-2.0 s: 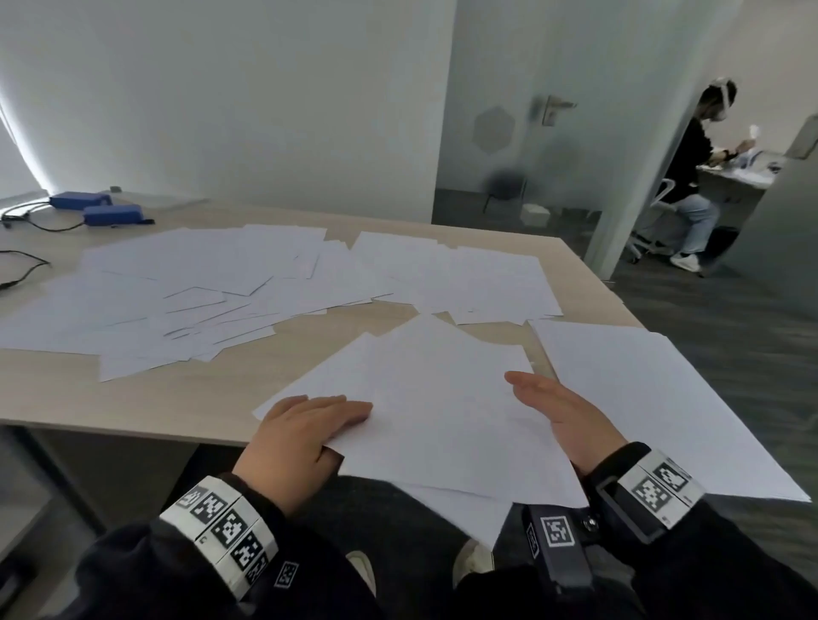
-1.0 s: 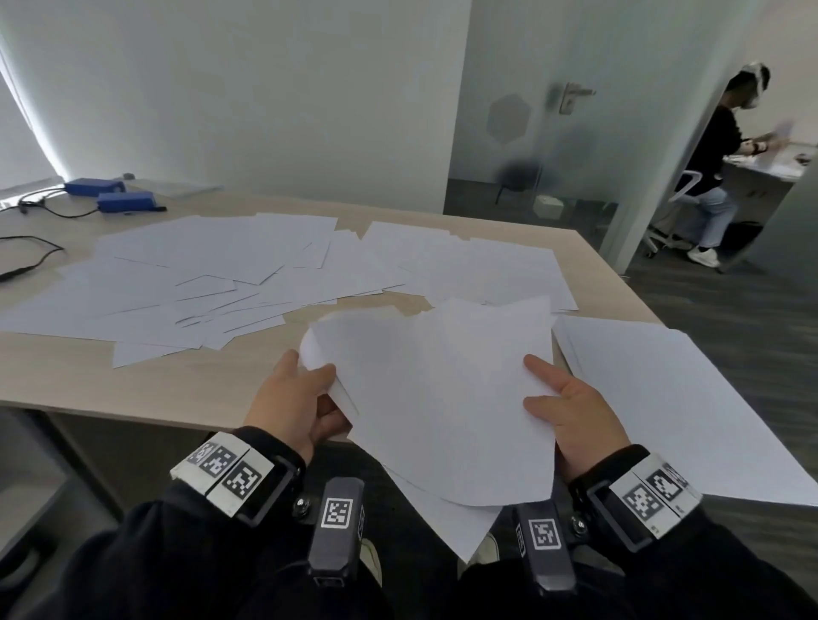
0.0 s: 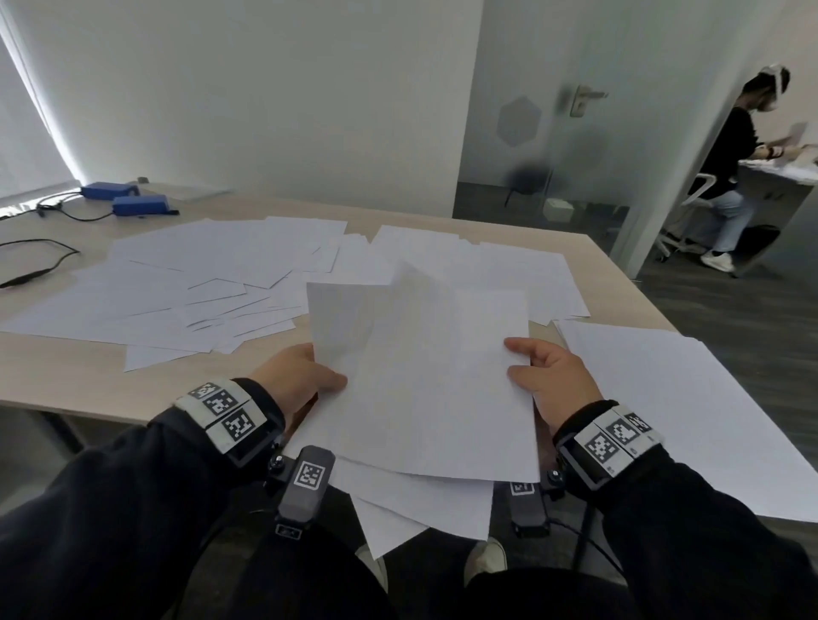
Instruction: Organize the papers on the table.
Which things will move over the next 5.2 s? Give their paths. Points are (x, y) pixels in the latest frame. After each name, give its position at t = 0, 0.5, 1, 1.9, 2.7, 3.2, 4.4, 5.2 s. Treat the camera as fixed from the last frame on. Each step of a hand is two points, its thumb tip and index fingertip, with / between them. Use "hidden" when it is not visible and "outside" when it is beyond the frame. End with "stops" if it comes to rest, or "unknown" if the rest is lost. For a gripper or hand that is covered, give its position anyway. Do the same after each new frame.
bunch of white paper sheets: (428, 390) (425, 345) (468, 218) (388, 308) (341, 262) (376, 270) (357, 333) (313, 362)
white paper sheet: (89, 313) (89, 313) (89, 313) (89, 313) (90, 346) (107, 331) (203, 349) (223, 272)
left hand: (338, 391)/(349, 374) (364, 353)/(370, 334) (403, 227)/(399, 209) (273, 364)/(281, 355) (232, 446)/(203, 393) (71, 371)/(91, 371) (280, 418)/(312, 390) (176, 232)/(190, 219)
right hand: (510, 373)/(501, 343) (496, 347)/(531, 311) (550, 214)/(551, 197) (438, 349)/(429, 335) (365, 305)/(366, 301) (383, 314)/(382, 297) (362, 285)/(347, 321) (352, 340)/(344, 337)

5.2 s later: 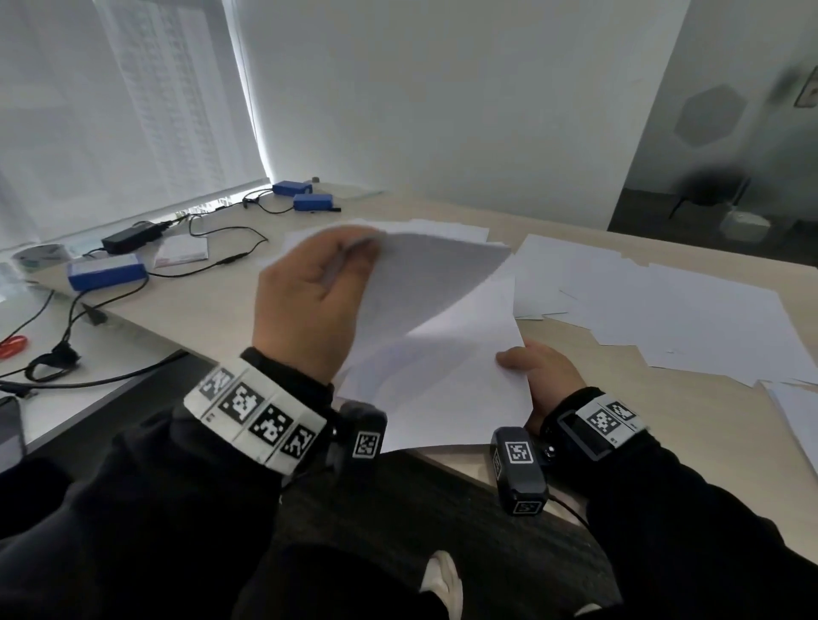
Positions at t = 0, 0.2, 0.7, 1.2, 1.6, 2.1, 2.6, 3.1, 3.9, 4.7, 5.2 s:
bunch of white paper sheets: (454, 377) (458, 368) (465, 378) (456, 364) (441, 341) (517, 296) (527, 290) (512, 326) (559, 432) (589, 440) (566, 414)
white paper sheet: (409, 288) (466, 238) (440, 356) (428, 358) hidden hidden hidden hidden hidden hidden hidden
white paper sheet: hidden hidden hidden hidden (316, 316) (321, 323) (330, 359) (330, 315) (715, 363) (578, 434) hidden
left hand: (369, 241)/(384, 230) (424, 213)/(449, 203) (360, 431)/(386, 424) (389, 441)/(395, 401) (383, 400)/(385, 367) (386, 405)/(373, 360) (311, 401)/(336, 397) (293, 305)/(317, 287) (643, 265)/(671, 251) (481, 483)/(519, 485) (477, 404)/(493, 353)
right hand: (499, 363)/(488, 357) (500, 364)/(488, 354) (505, 350)/(492, 336) (497, 318)/(476, 335) (491, 373)/(476, 355) (536, 349)/(533, 326) (544, 348)/(541, 326) (554, 378)/(544, 357) (620, 439)/(609, 425) (688, 403)/(632, 430) (637, 465)/(630, 436)

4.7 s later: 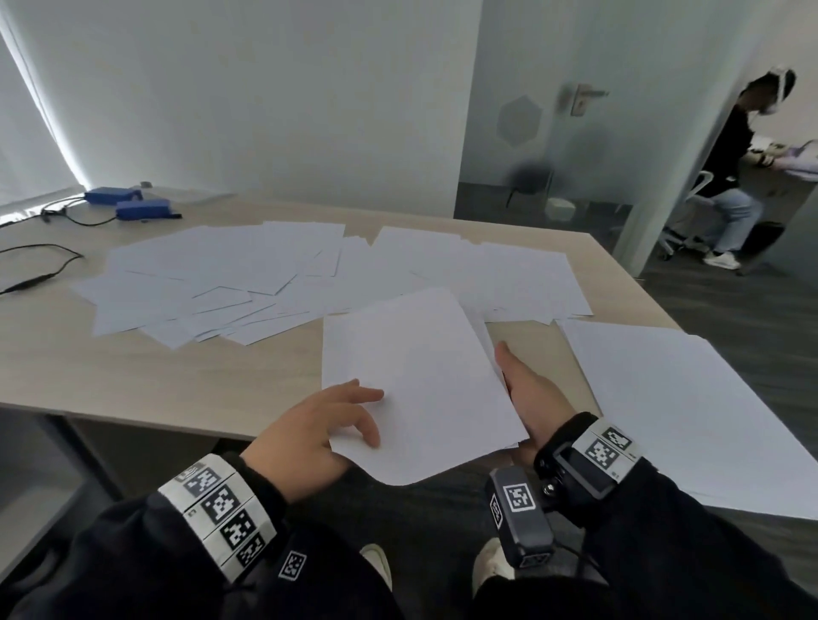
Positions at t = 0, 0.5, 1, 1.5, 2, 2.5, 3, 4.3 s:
bunch of white paper sheets: (435, 390) (418, 373) (451, 287) (481, 286) (466, 295) (604, 357) (621, 409) (648, 415)
left hand: (348, 451)/(377, 442) (334, 381)/(340, 331) (380, 355)/(378, 332) (405, 345)/(413, 313) (411, 365)/(428, 355) (601, 404)/(611, 351) (672, 436)/(627, 393) (458, 282)/(462, 284)
right hand: (493, 341)/(463, 373) (469, 399)/(465, 379) (509, 358)/(502, 326) (533, 352)/(540, 321) (546, 404)/(538, 371) (784, 435)/(774, 384) outside/(800, 451) (582, 284)/(574, 291)

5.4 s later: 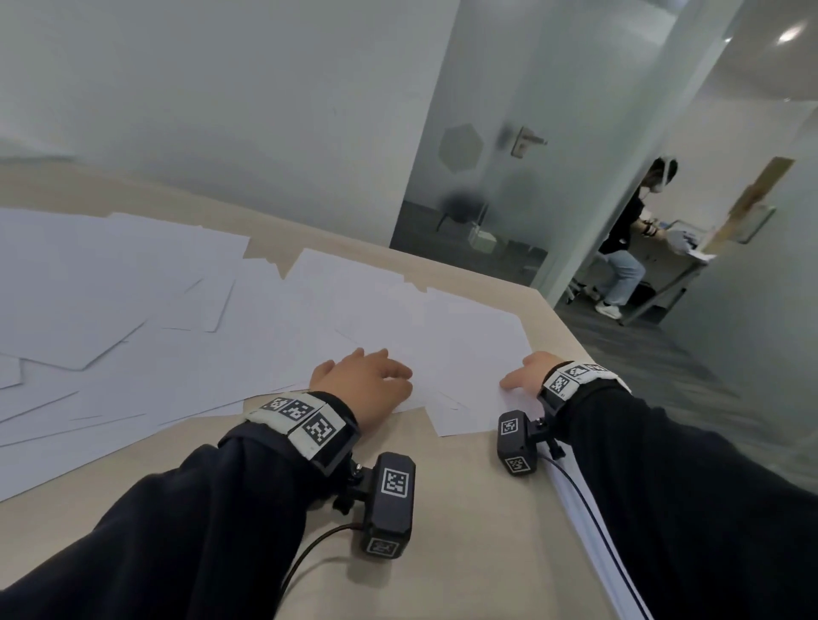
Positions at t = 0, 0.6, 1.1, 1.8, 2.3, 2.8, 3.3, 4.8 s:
bunch of white paper sheets: (454, 358) (427, 359) (402, 349) (402, 348) (429, 323) (683, 404) hidden hidden
left hand: (404, 381)/(417, 368) (403, 389)/(411, 374) (406, 392)/(411, 379) (405, 386)/(411, 387) (400, 367)/(404, 346) (331, 353)/(303, 326) (353, 517)/(366, 477) (79, 475)/(110, 475)
right hand: (509, 379)/(524, 369) (460, 371)/(495, 349) (445, 362)/(499, 339) (469, 356)/(472, 360) (497, 353)/(505, 348) (602, 410)/(606, 403) (592, 487)/(586, 470) (606, 467)/(602, 457)

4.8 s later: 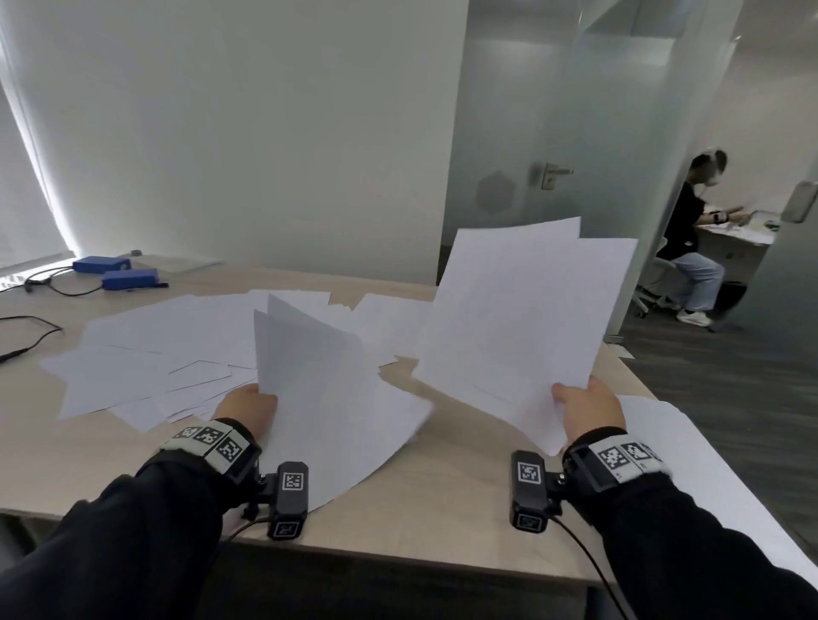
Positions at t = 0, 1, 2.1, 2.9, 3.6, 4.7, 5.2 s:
bunch of white paper sheets: (518, 326) (410, 369) (442, 363) (564, 412) (592, 470) (591, 465) (624, 440)
left hand: (268, 403)/(280, 406) (364, 386)/(363, 362) (394, 386)/(389, 374) (564, 464)/(550, 424) (687, 580)/(609, 479) (680, 602)/(629, 518) (516, 471)/(520, 477)
right hand: (556, 387)/(554, 381) (460, 391)/(485, 371) (494, 376)/(501, 362) (743, 506)/(727, 464) (792, 560)/(784, 535) (782, 531)/(768, 509) (619, 426)/(603, 415)

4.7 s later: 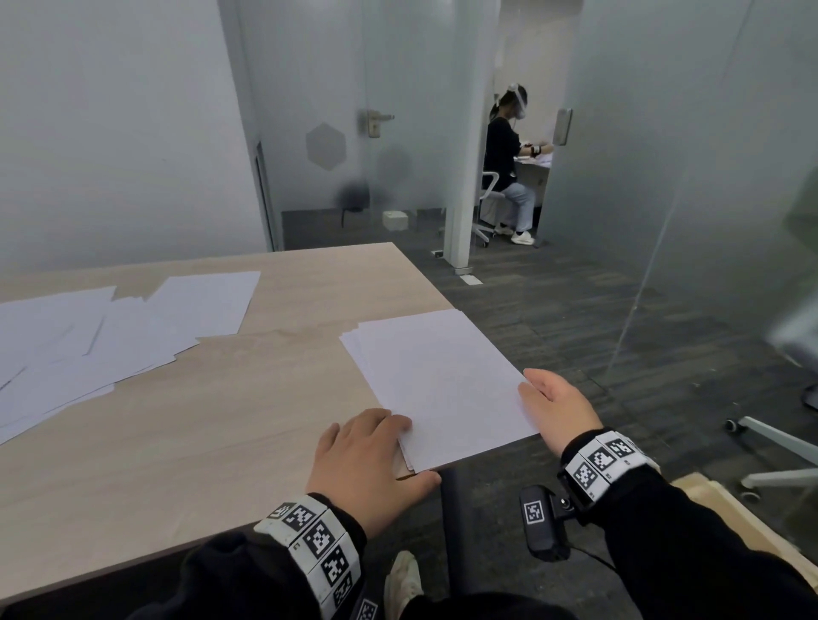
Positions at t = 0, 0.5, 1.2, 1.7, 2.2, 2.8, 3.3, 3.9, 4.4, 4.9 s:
bunch of white paper sheets: (441, 384) (461, 353) stops
bunch of white paper sheets: (198, 307) (198, 307) (198, 307) (198, 307) (171, 332) (169, 336) (194, 328) (200, 305) (254, 253) (151, 306)
left hand: (440, 471)/(413, 419) (289, 415)/(297, 419) outside (79, 363)/(102, 353) (73, 368)/(78, 358) (97, 371)/(111, 356) (103, 366)/(113, 358) (96, 359)/(108, 354) (59, 339)/(77, 345) (51, 341)/(49, 333)
right hand: (522, 387)/(518, 374) (382, 343)/(368, 338) (186, 360)/(176, 359) (193, 325)/(193, 319) (179, 333)/(188, 348) (158, 328)/(160, 330) (195, 317)/(222, 308) (198, 325)/(196, 326) (246, 301)/(245, 294) (171, 318)/(171, 316)

